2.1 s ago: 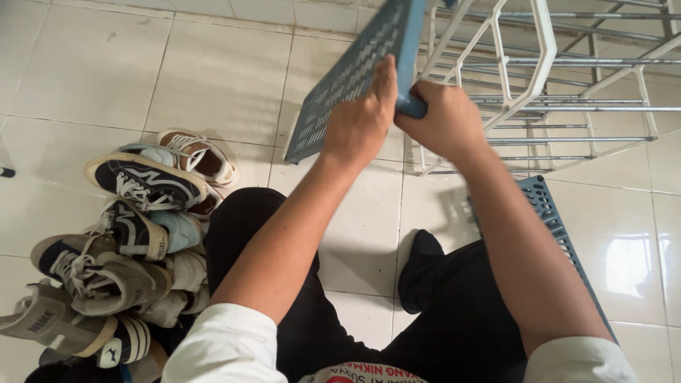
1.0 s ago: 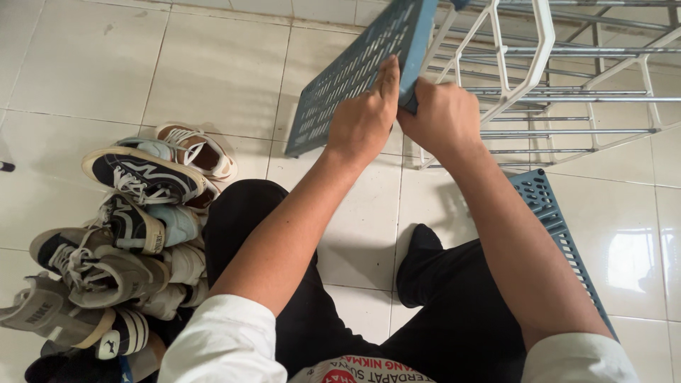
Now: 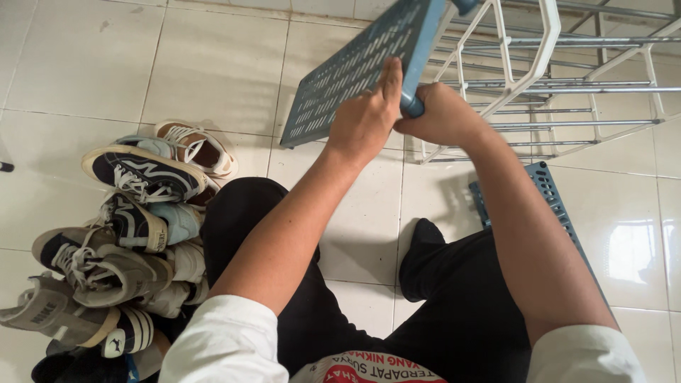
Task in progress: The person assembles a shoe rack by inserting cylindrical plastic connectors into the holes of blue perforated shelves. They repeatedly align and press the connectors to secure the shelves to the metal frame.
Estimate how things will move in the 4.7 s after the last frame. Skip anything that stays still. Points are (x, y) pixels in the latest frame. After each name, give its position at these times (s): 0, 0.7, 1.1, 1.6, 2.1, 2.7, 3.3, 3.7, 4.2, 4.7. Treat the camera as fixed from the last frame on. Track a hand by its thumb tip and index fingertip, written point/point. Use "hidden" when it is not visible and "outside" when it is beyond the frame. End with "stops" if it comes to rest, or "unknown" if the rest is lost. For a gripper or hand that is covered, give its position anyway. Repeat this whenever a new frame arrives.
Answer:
blue perforated shelf: (356, 74) (350, 73) (353, 76) (362, 80) (336, 95) (316, 125) (312, 128) (313, 134) (322, 131) (331, 135)
short blue plastic connector: (413, 105) (417, 99) (413, 90) (417, 108) (421, 121) (401, 190) (397, 186) (397, 189) (402, 191) (406, 193)
left hand: (380, 95)/(391, 57) (377, 92)/(381, 50) (383, 91)/(391, 53) (367, 123)/(358, 88) (343, 128)/(346, 113) (346, 166)/(350, 158) (347, 166)/(351, 155) (393, 178)/(392, 175) (415, 201)/(418, 192) (404, 187)/(398, 186)
right hand: (399, 129)/(408, 117) (400, 114)/(409, 104) (405, 100)/(402, 48) (425, 92)/(426, 53) (411, 126)/(422, 97) (395, 187)/(407, 171) (427, 193)/(430, 190) (480, 204)/(497, 189) (487, 206)/(504, 185) (473, 197)/(485, 190)

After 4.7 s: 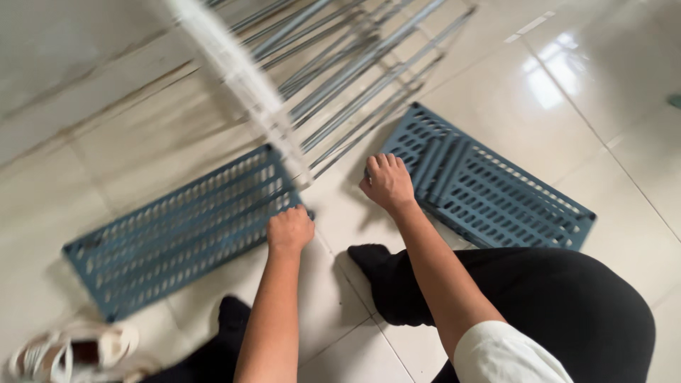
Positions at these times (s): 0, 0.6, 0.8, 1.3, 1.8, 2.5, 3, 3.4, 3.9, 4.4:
blue perforated shelf: (186, 232) (182, 237) (182, 233) (179, 231) (194, 228) (148, 279) outside (64, 370) outside outside
short blue plastic connector: (310, 215) (301, 219) (298, 220) (291, 221) (299, 219) hidden hidden (283, 271) hidden hidden
short blue plastic connector: (368, 173) hidden hidden hidden hidden hidden hidden (188, 334) (211, 287) (184, 315)
left hand: (302, 213)/(297, 213) (229, 296)/(225, 296) (214, 320)/(209, 321) (216, 296)/(209, 293) (214, 269)/(191, 286) (163, 295)/(167, 290) (97, 330)/(96, 336) (174, 301)/(166, 299) outside outside
right hand: (366, 180)/(372, 165) (271, 236)/(273, 217) (257, 248)/(263, 233) (260, 242)/(246, 236) (264, 234)/(254, 231) (238, 264)/(233, 260) (211, 277)/(214, 274) (194, 276)/(196, 274) (213, 245)/(217, 247) (183, 258)/(198, 247)

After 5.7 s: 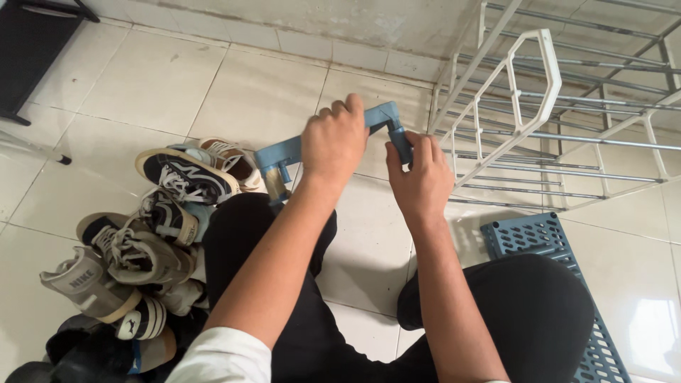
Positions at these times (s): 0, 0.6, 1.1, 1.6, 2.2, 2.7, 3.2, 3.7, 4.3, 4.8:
short blue plastic connector: (400, 144) (401, 139) (414, 130) (406, 124) (400, 144) (391, 138) (391, 146) (408, 149) (411, 138) (404, 135)
left hand: (363, 130)/(347, 115) (370, 110)/(368, 104) (389, 112)/(389, 110) (380, 107)/(382, 105) (375, 131)/(377, 128) (361, 122)/(365, 115) (368, 130)/(371, 123) (386, 137)/(386, 130) (390, 129)/(386, 119) (376, 118)/(379, 116)
right hand: (388, 144)/(408, 136) (394, 142)/(409, 130) (408, 135)/(421, 125) (401, 124)/(408, 124) (388, 150)/(393, 162) (383, 141)/(403, 135) (399, 137)/(396, 147) (391, 155)/(396, 165) (394, 137)/(404, 143) (390, 138)/(411, 135)

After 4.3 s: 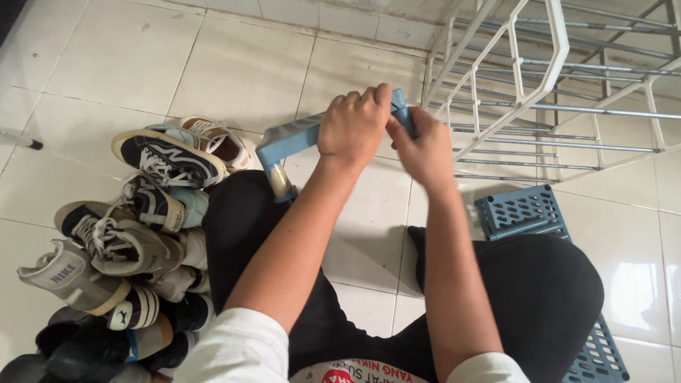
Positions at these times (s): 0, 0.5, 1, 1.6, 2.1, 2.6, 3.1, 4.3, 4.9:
short blue plastic connector: (404, 120) (397, 118) (399, 125) (398, 118) (400, 122) (404, 134) (406, 131) (400, 141) (397, 156)
left hand: (382, 112)/(377, 102) (365, 100)/(369, 98) (372, 106)/(370, 100) (371, 102)/(371, 100) (374, 100)/(374, 99) (380, 119)/(382, 119) (385, 120)/(386, 121) (377, 122)/(380, 119) (380, 135)/(385, 129)
right hand: (387, 120)/(397, 126) (382, 122)/(405, 117) (395, 113)/(384, 126) (391, 117)/(393, 124) (390, 125)/(410, 109) (395, 137)/(409, 141) (400, 132)/(413, 132) (388, 148)/(405, 153) (386, 166)/(388, 170)

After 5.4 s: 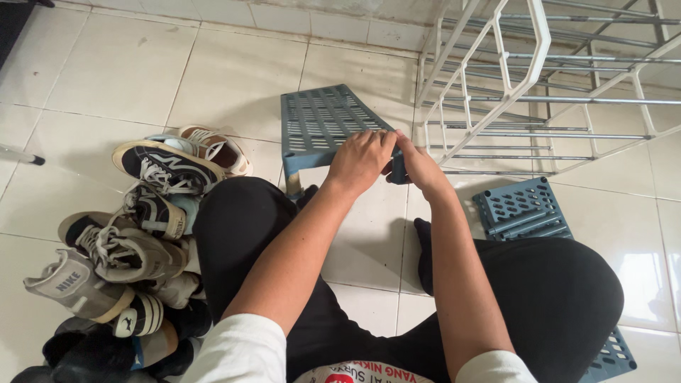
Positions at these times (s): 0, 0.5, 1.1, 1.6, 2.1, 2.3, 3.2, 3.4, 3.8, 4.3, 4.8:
blue perforated shelf: (330, 126) (334, 132) (333, 134) (325, 137) (326, 142) (330, 139) (332, 131) (340, 133) (332, 137) (331, 128) (346, 133)
short blue plastic connector: (398, 170) (405, 182) (396, 203) hidden hidden hidden hidden hidden hidden hidden hidden
long blue plastic tube: (517, 220) (517, 220) (517, 220) (517, 220) (517, 220) (522, 207) (417, 194) (409, 199) (399, 182) (388, 167) (414, 184)
left hand: (383, 157)/(384, 141) (389, 172)/(392, 159) (384, 194)/(387, 181) (374, 203)/(378, 195) (383, 212)/(389, 206) (383, 213)/(387, 205) (380, 213)/(391, 202) (365, 214)/(369, 180) (340, 204)/(308, 182) (347, 190)/(326, 179) (332, 197)/(324, 182)
right hand: (402, 133)/(385, 144) (408, 154)/(396, 159) (400, 186)/(397, 191) (400, 208)/(398, 210) (441, 216)/(452, 226) (475, 233)/(494, 234) (391, 234)/(406, 233) (379, 235)/(382, 232) (374, 210)/(376, 212) (378, 206)/(374, 205) (398, 220)/(400, 214)

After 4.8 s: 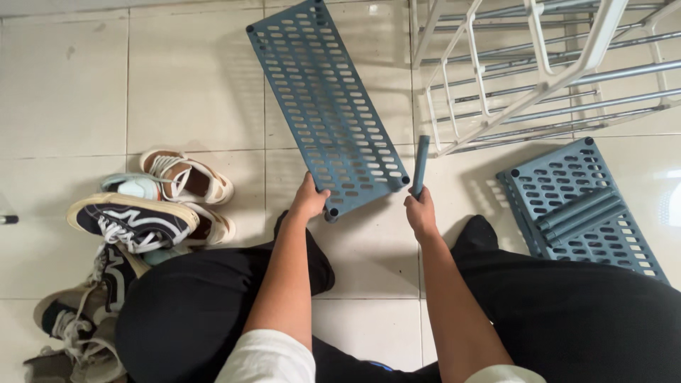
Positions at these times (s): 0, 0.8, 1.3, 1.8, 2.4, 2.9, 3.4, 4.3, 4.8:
blue perforated shelf: (328, 106) (309, 89) (308, 92) (301, 77) (291, 106) (265, 93) (234, 106) (243, 85) (240, 79)
short blue plastic connector: hidden hidden hidden hidden (373, 63) (364, 126) (355, 188) (346, 193) (344, 203)
short blue plastic connector: hidden hidden (378, 174) (344, 170) (346, 179) hidden hidden hidden hidden
long blue plastic tube: (420, 168) (384, 134) (392, 116) (380, 110) (388, 114) (330, 130) (360, 179) (336, 221) (287, 278)
left hand: (326, 190)/(314, 170) (335, 191)/(311, 172) (330, 188)/(306, 185) (289, 141)/(262, 137) (321, 167)/(289, 181) (307, 121)/(228, 103) (190, 126)/(106, 71) (302, 164)/(240, 114) (301, 158)/(241, 111)
right hand: (409, 198)/(410, 188) (382, 166)/(388, 166) (387, 144)/(389, 149) (356, 138)/(370, 142) (355, 121)/(360, 132) (347, 112)/(344, 138) (337, 137)/(332, 105) (324, 150)/(302, 123) (311, 178)/(269, 139)

